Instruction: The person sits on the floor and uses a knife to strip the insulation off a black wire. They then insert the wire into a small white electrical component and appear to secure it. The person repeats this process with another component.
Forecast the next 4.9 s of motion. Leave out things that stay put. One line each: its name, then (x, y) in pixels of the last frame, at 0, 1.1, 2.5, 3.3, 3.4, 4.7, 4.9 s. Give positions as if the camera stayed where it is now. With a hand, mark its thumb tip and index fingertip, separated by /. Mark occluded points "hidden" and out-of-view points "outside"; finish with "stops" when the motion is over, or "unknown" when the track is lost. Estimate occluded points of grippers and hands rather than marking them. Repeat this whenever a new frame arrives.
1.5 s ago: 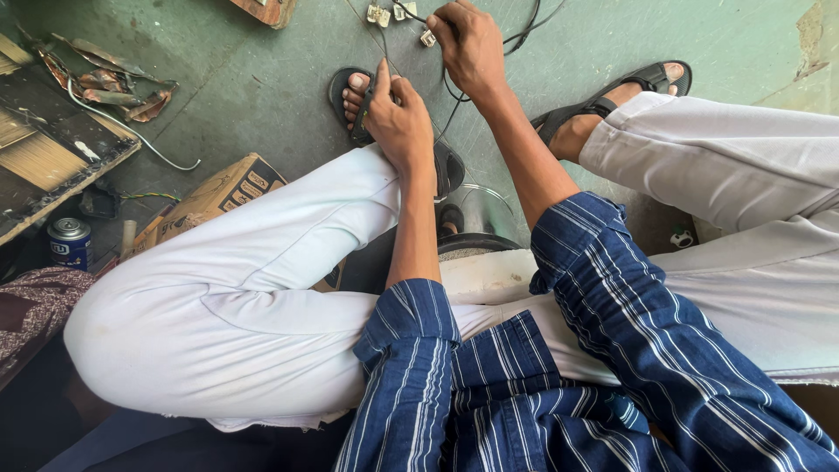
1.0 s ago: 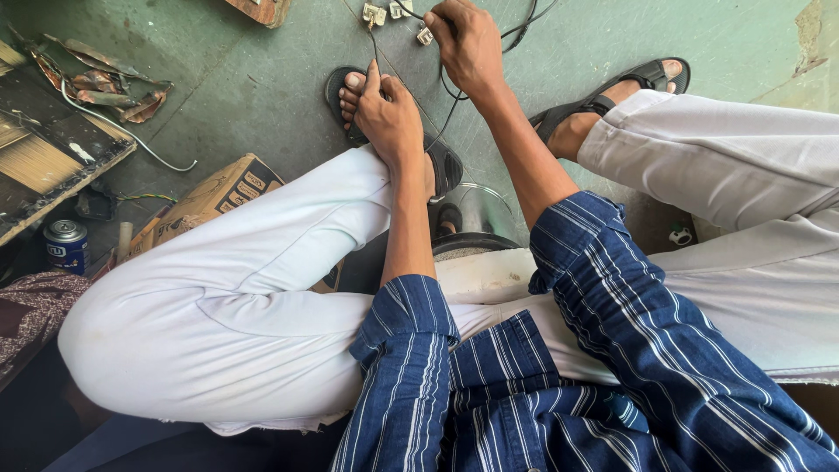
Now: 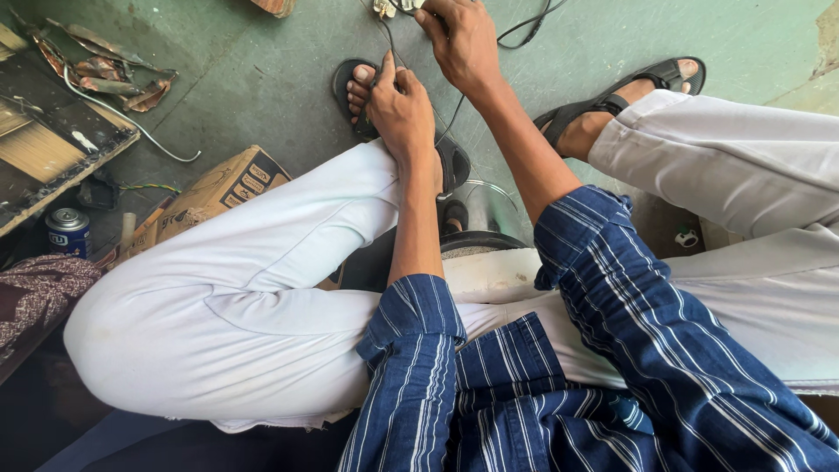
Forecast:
looped black wire lead: (418, 10) (410, 7) (468, 6) (453, 23) (452, 23) (436, 21) (437, 20)
right hand: (422, 14)/(428, 11) (414, 9)/(419, 4) outside (458, 16)/(469, 21) (458, 17)/(467, 22) (448, 17)/(458, 24) (449, 16)/(459, 23)

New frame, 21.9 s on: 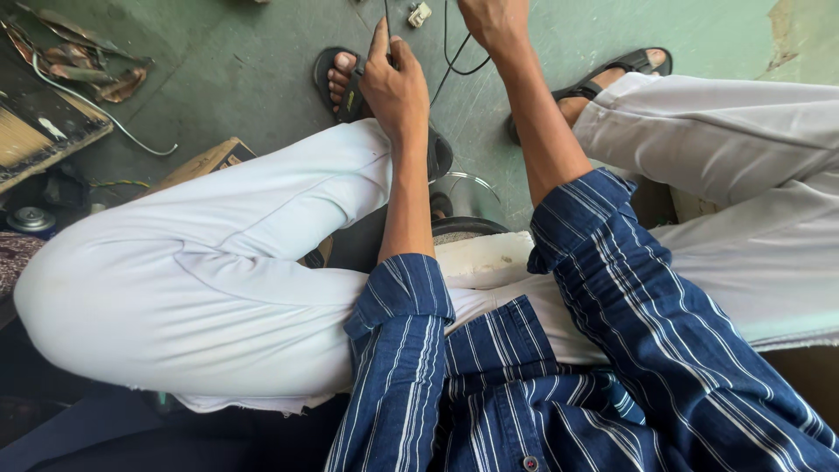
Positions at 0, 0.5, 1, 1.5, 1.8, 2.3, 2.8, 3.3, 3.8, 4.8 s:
black wire test lead: (387, 16) (405, 47) stops
left hand: (396, 38)/(385, 17) (408, 65)/(402, 47) (409, 64)/(405, 46) (410, 64)/(403, 46) (409, 65)/(402, 47) (409, 65)/(401, 48) stops

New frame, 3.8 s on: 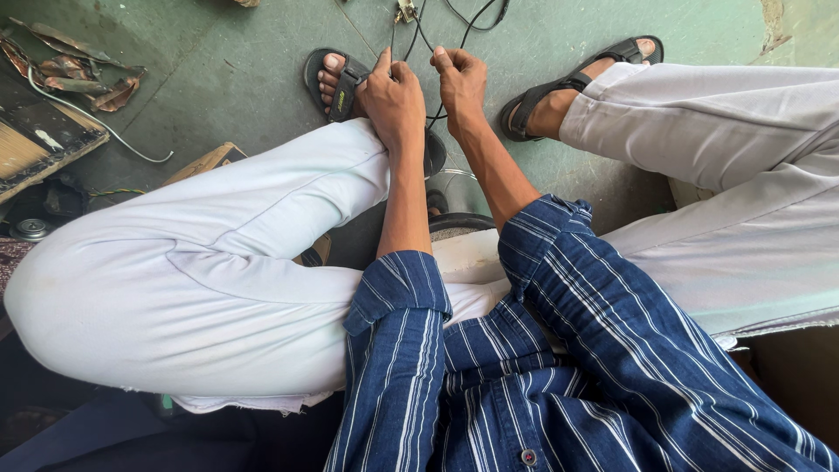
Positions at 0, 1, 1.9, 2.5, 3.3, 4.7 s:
black wire test lead: (392, 41) (391, 42) (390, 38) (390, 40) (384, 39) (356, 23)
left hand: (397, 65)/(388, 48) (395, 67)/(387, 52) (393, 60)/(385, 44) (394, 62)/(385, 45) (390, 60)/(383, 46) (365, 49)/(352, 30)

